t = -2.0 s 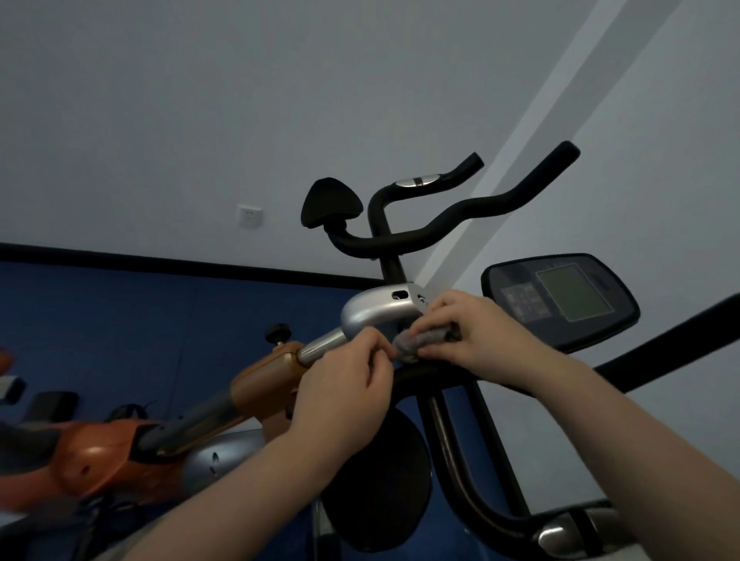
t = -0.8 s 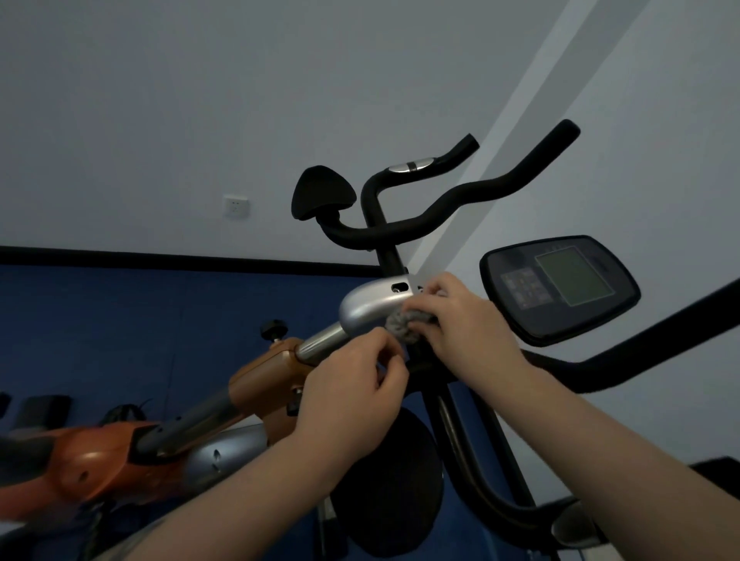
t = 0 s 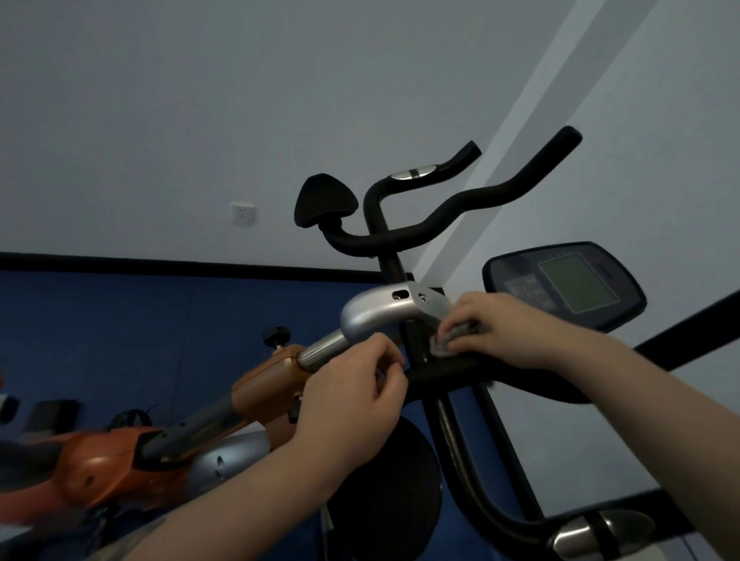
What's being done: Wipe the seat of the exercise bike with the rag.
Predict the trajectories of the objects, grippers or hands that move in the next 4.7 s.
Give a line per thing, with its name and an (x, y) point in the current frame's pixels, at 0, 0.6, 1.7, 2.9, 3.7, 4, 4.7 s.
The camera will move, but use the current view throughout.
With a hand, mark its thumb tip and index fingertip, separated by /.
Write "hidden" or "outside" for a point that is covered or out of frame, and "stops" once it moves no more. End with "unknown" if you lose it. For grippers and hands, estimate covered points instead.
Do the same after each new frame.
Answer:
gray cleaning rag: (456, 339) (415, 318) (461, 415) (467, 435) (457, 463) (460, 441) (455, 416)
left hand: (401, 366)/(406, 371) (399, 366)/(405, 368) (424, 391)/(444, 370) (437, 405)/(434, 403) (433, 405)/(428, 406) (433, 404)/(428, 405) (432, 402)/(430, 400)
right hand: (442, 348)/(430, 343) (397, 327)/(405, 309) (445, 416)/(452, 398) (447, 420)/(456, 412) (447, 462)/(442, 434) (443, 439)/(461, 437) (443, 418)/(443, 394)

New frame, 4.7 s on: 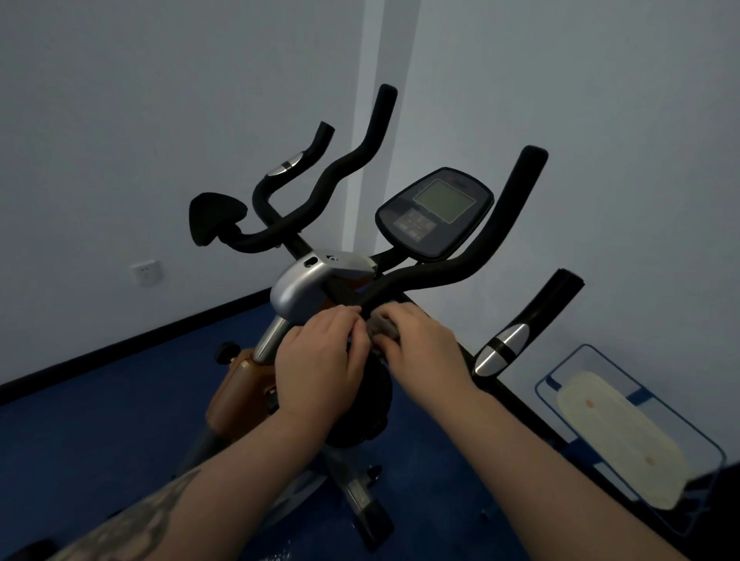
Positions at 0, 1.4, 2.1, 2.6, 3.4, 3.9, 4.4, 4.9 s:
gray cleaning rag: (383, 327) (405, 346) (486, 343) (490, 338) (552, 298) (544, 301) (450, 353) (440, 366)
right hand: (374, 333)/(369, 317) (392, 355)/(404, 343) (468, 369)/(466, 353) (480, 356)/(474, 350) (532, 318)/(555, 289) (521, 325)/(560, 299) (454, 366)/(447, 350) (438, 374)/(441, 369)

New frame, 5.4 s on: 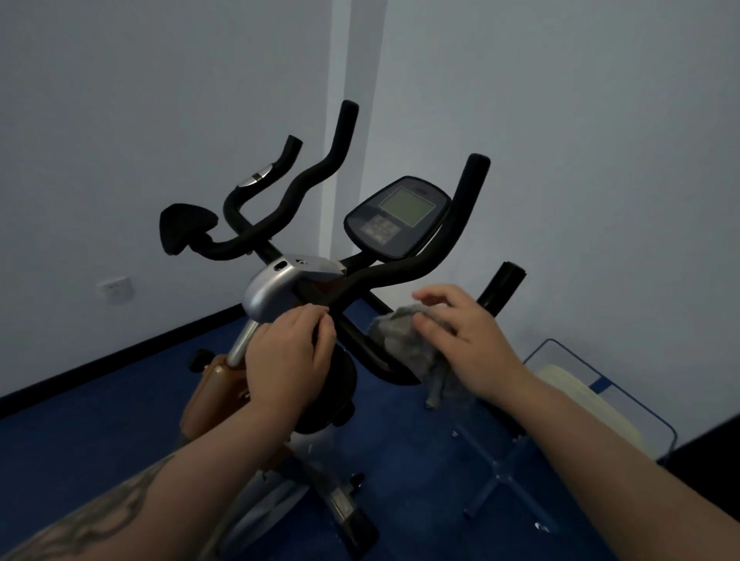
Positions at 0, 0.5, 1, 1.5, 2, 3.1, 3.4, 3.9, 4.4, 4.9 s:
gray cleaning rag: (416, 349) (486, 372) (464, 359) (516, 350) (441, 369) (440, 350) (450, 335) (479, 315) (439, 340) (416, 350)
left hand: (325, 317)/(329, 324) (456, 306)/(447, 308) (490, 288)/(500, 306) (487, 361)/(489, 332) (440, 321)/(470, 328) (346, 330)/(347, 335) (345, 329)/(345, 334) (342, 332)/(342, 339) (344, 331)/(346, 339) (309, 338)/(319, 335)
right hand: (414, 316)/(406, 323) (474, 271)/(476, 299) (502, 275)/(467, 312) (522, 269)/(507, 288) (477, 387)/(460, 358) (429, 356)/(416, 335) (403, 349)/(419, 358) (461, 341)/(452, 307) (400, 376)/(394, 350) (383, 396)/(383, 352)

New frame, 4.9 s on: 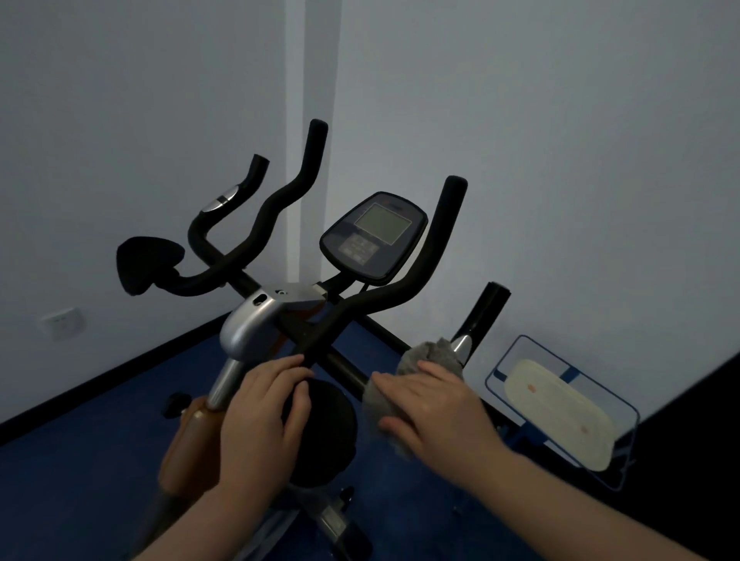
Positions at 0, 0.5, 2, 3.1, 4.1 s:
gray cleaning rag: (410, 379) (386, 410) (447, 347) (468, 305) (299, 322)
left hand: (301, 382)/(310, 375) (303, 381)/(315, 376) (377, 359)/(372, 376) (376, 363)/(373, 382) (267, 356)/(272, 353)
right hand: (382, 431)/(377, 385) (371, 397)/(392, 390) (447, 333)/(445, 335) (469, 301)/(487, 270) (292, 319)/(281, 316)

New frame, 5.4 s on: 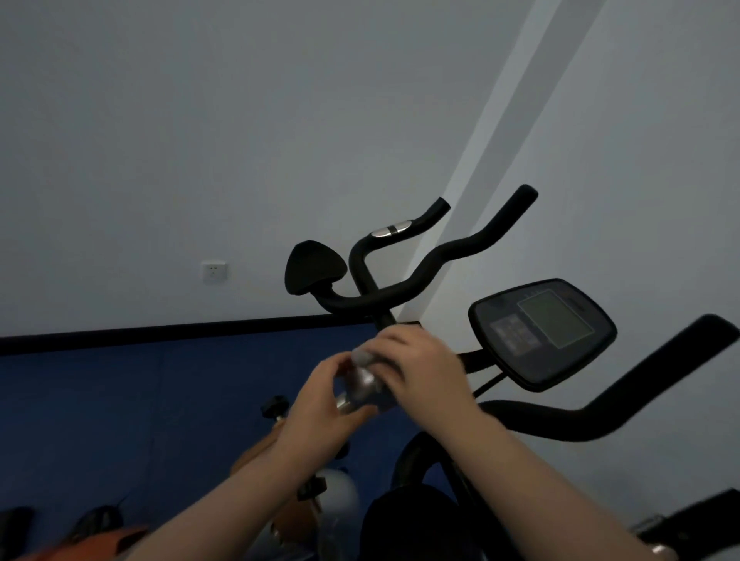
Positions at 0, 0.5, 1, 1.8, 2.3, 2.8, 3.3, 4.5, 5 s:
gray cleaning rag: (370, 370) (419, 342) (480, 366) (492, 322) (488, 330) (513, 320) (538, 315) (515, 305) (548, 305)
left hand: (378, 404)/(362, 356) (379, 335)/(394, 326) (448, 313)/(450, 318) (450, 331)/(436, 344) (447, 330)/(438, 345) (450, 330)/(441, 343) stops
right hand: (373, 364)/(362, 350) (417, 355)/(418, 327) (473, 346)/(473, 347) (484, 331)/(490, 295) (475, 341)/(484, 302) (494, 328)/(523, 294) (508, 307)/(558, 286) (491, 307)/(529, 283) (515, 304)/(558, 283)

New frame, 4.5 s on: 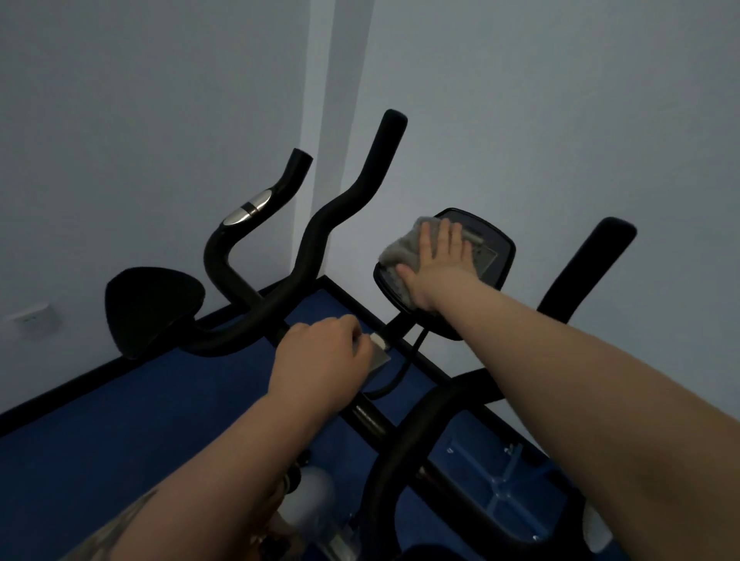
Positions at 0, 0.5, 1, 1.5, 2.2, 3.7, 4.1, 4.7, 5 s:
gray cleaning rag: (419, 252) (449, 241) (461, 288) (472, 257) (395, 287) (389, 278) (352, 321) (329, 334) (310, 376)
left hand: (362, 321)/(356, 331) (363, 319)/(357, 326) (364, 321)/(360, 327) (364, 325)/(357, 330) (365, 321)/(359, 324) (349, 319)/(353, 328) (317, 362)/(331, 346) (293, 379)/(277, 336) (276, 397)/(276, 357)
right hand: (396, 264)/(425, 223) (418, 252)/(452, 213) (433, 305)/(470, 254) (454, 253)/(512, 245) (389, 311)/(385, 258) (384, 295)/(380, 254) (364, 339)/(364, 332) (337, 334)/(339, 331) (309, 391)/(291, 336)

